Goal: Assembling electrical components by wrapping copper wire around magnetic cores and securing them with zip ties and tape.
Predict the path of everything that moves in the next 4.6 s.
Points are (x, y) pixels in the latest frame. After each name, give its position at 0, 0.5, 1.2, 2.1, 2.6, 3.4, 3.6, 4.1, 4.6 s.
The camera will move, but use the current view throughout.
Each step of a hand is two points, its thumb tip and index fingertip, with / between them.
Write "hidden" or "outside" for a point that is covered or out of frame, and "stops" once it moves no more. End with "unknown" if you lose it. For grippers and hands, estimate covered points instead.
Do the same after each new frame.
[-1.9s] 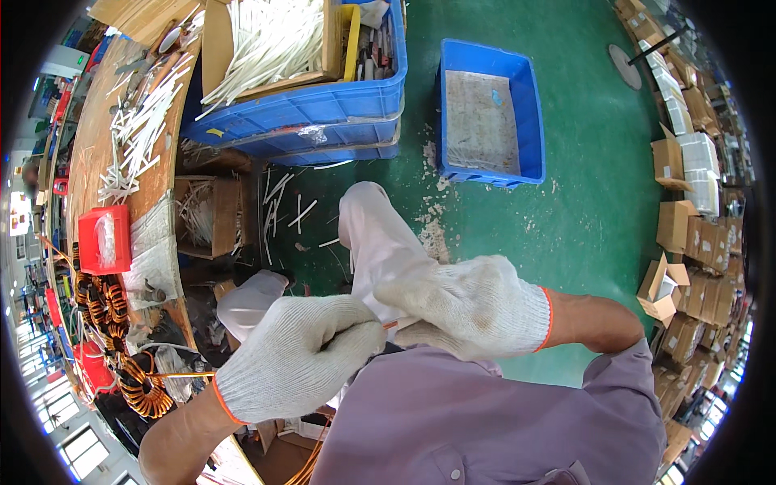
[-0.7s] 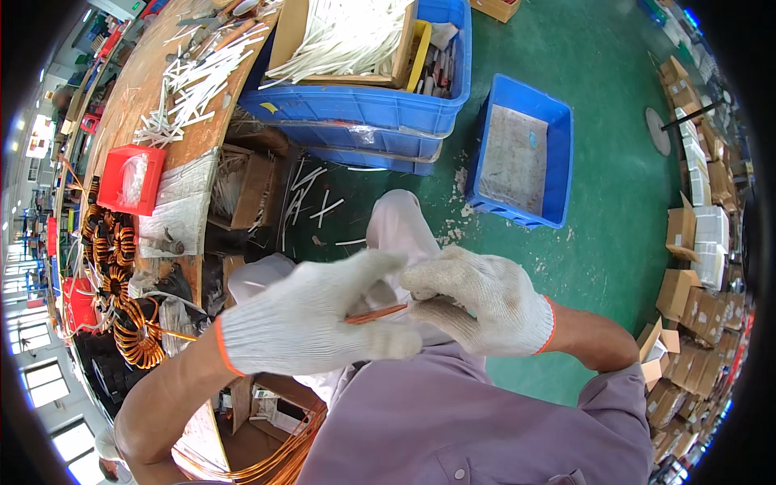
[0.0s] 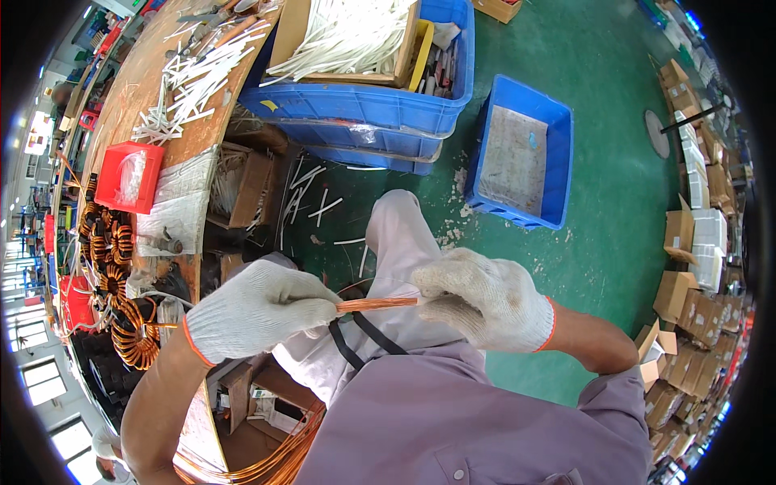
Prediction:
white insulating sleeve: hidden hidden (443, 308) (478, 315) (523, 310) hidden hidden hidden hidden
left hand: (332, 315)/(335, 315) (352, 306)/(351, 303) (387, 335)/(400, 316) (391, 333)/(405, 318) (388, 326)/(409, 310) (383, 318)/(404, 306) (384, 322)/(405, 305) (393, 321)/(409, 302) (396, 316)/(410, 297)
right hand: (426, 313)/(417, 283) (477, 278)/(494, 206) (414, 326)/(407, 330) (442, 338)/(440, 316) (484, 325)/(484, 307) (466, 325)/(472, 295) (462, 330)/(466, 295) (438, 334)/(441, 301) (430, 336)/(434, 249)

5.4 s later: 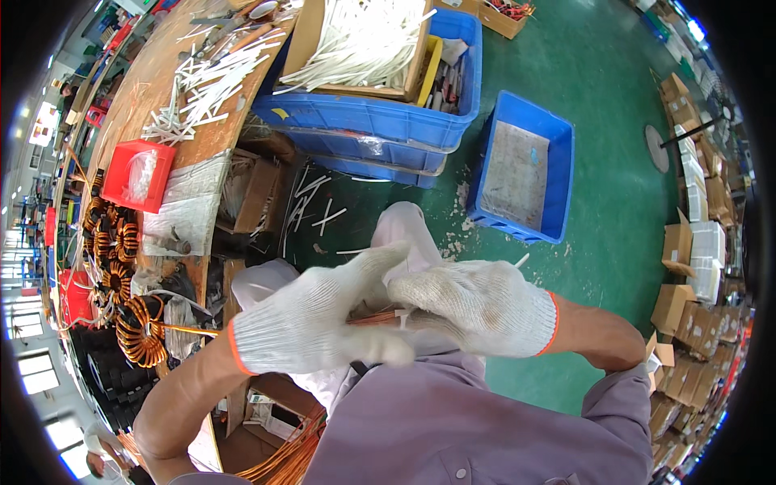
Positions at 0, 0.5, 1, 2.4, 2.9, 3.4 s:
white insulating sleeve: (461, 297) (375, 320) (362, 344) hidden (291, 327) (273, 315)
left hand: (393, 346)/(392, 249) (311, 333)/(313, 323) (314, 358)/(314, 350) (274, 347)/(282, 336) (245, 340)/(247, 330) (226, 326)/(231, 316)
right hand: (420, 333)/(401, 300) (389, 333)/(367, 298) (388, 346)/(378, 329) (331, 347)/(323, 330) (314, 336)/(322, 336) (322, 318)/(331, 333)

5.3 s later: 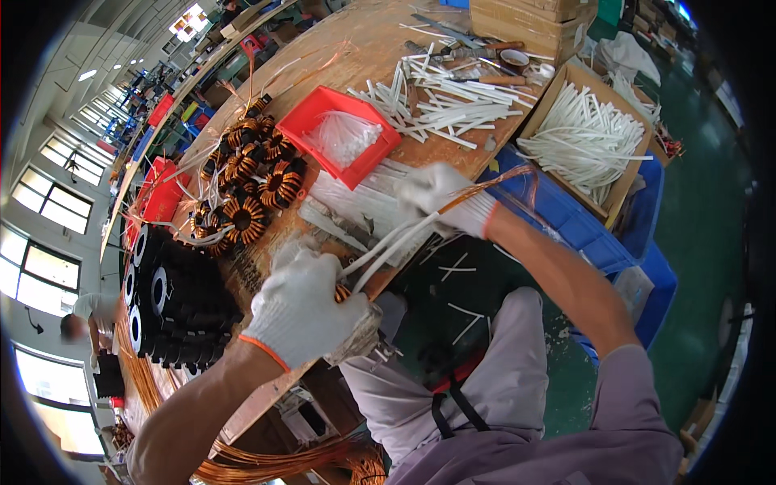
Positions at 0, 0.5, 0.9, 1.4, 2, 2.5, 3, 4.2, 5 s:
white zip tie: hidden hidden (377, 277) (374, 264) (369, 248) (366, 256) hidden (388, 267) hidden
left hand: (365, 296)/(336, 278) (377, 288)/(344, 277) (370, 292)/(345, 276) (358, 284)/(374, 253) (377, 267)/(366, 284) (373, 269)/(367, 279) (383, 271)/(368, 286) (380, 245)/(367, 271) (364, 307)/(360, 243)
right hand: (407, 185)/(412, 198) (378, 132)/(383, 131) (400, 284)/(396, 293) (377, 264)/(383, 275) (387, 251)/(383, 241) (387, 260)/(382, 252) (378, 281)/(380, 289) (416, 304)/(422, 256) (406, 334)/(391, 328)

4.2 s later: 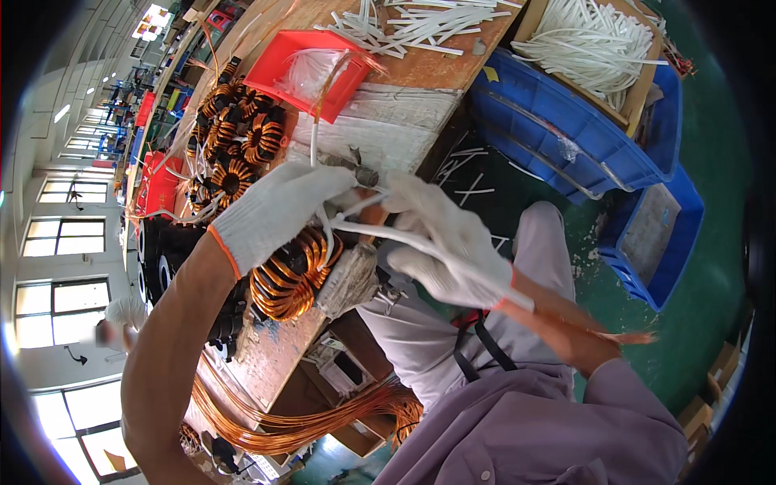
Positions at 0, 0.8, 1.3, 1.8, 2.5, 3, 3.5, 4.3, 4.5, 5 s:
copper-wound toroidal coil: (295, 274) hidden hidden hidden (241, 293) hidden hidden hidden hidden hidden
white zip tie: (361, 205) hidden hidden (362, 183) hidden hidden hidden hidden hidden hidden
black ring core: hidden hidden hidden hidden hidden hidden (184, 330) (289, 245) stops
metal vise handle: hidden hidden hidden hidden (441, 255) (441, 255) (441, 255) (441, 255) (409, 244) (399, 273)
left hand: (345, 182)/(342, 214) (345, 256)/(326, 185) (350, 247)/(322, 171) (361, 266)/(336, 159) (192, 231)/(175, 215) (181, 322)/(163, 325) (188, 352)/(186, 322) (303, 259)/(289, 243) stops
right hand: (402, 241)/(399, 184) (390, 280)/(371, 277) (349, 214)/(360, 217) (382, 276)/(379, 272) (402, 348)/(409, 341) (457, 342)/(460, 338) (415, 340)/(408, 325) (382, 442)/(370, 439) (402, 337)/(397, 311) (405, 312)/(407, 266)

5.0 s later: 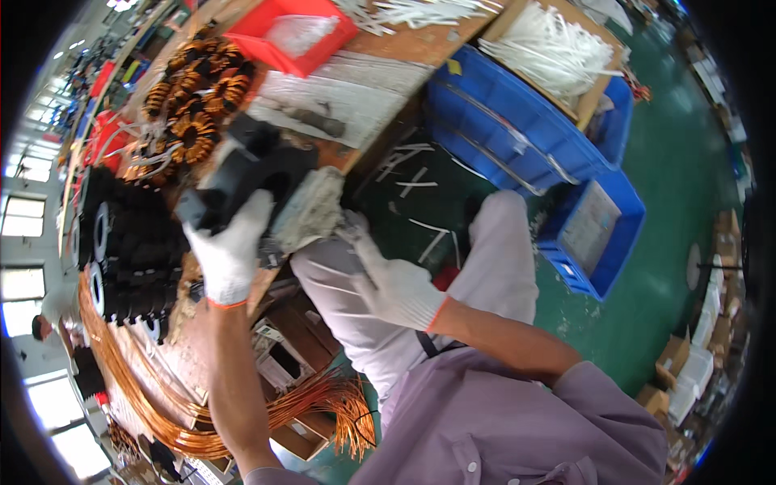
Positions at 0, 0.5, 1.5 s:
black ring core: (249, 176) (200, 213) hidden
black ring core: (404, 273) (404, 273) (451, 228)
metal vise handle: (352, 236) (322, 271) hidden
left hand: (258, 194)/(247, 174) (213, 220)/(198, 206) (324, 184)/(310, 165)
right hand: (360, 273)/(363, 225) (378, 263)/(362, 244) (432, 232)/(437, 227)

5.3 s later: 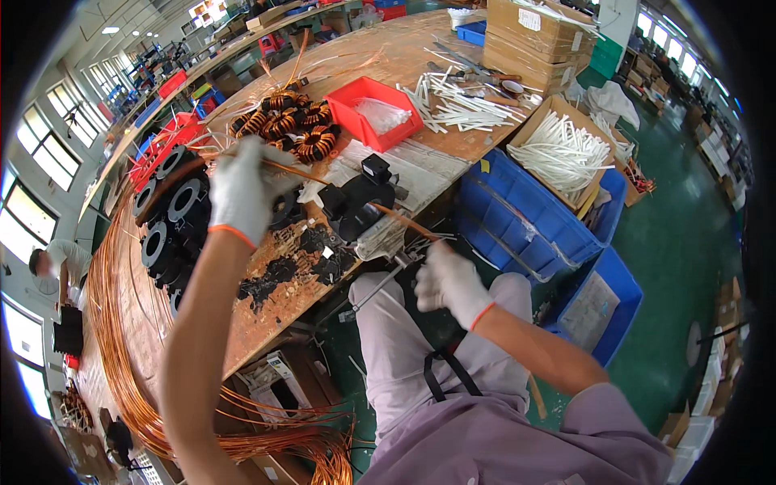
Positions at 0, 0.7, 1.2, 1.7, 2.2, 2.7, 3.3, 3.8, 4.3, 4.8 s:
black ring core: (360, 201) (360, 201) (360, 201) (360, 201) (360, 201) (360, 201) (360, 201) (348, 207) (347, 202) (342, 204)
long copper wire strand bundle: (339, 194) (363, 214) (525, 312) (443, 371) (423, 285) (433, 227) (397, 278) (448, 228) (380, 263) (353, 192)
right hand: (436, 248)/(423, 266) (675, 302)/(670, 302) (652, 237)/(638, 229) (602, 239)/(593, 234) (474, 301)/(463, 314) (497, 337)/(485, 358) (607, 322)/(599, 332) (629, 381)/(636, 377) (411, 295)/(417, 286) (352, 172)/(371, 169)

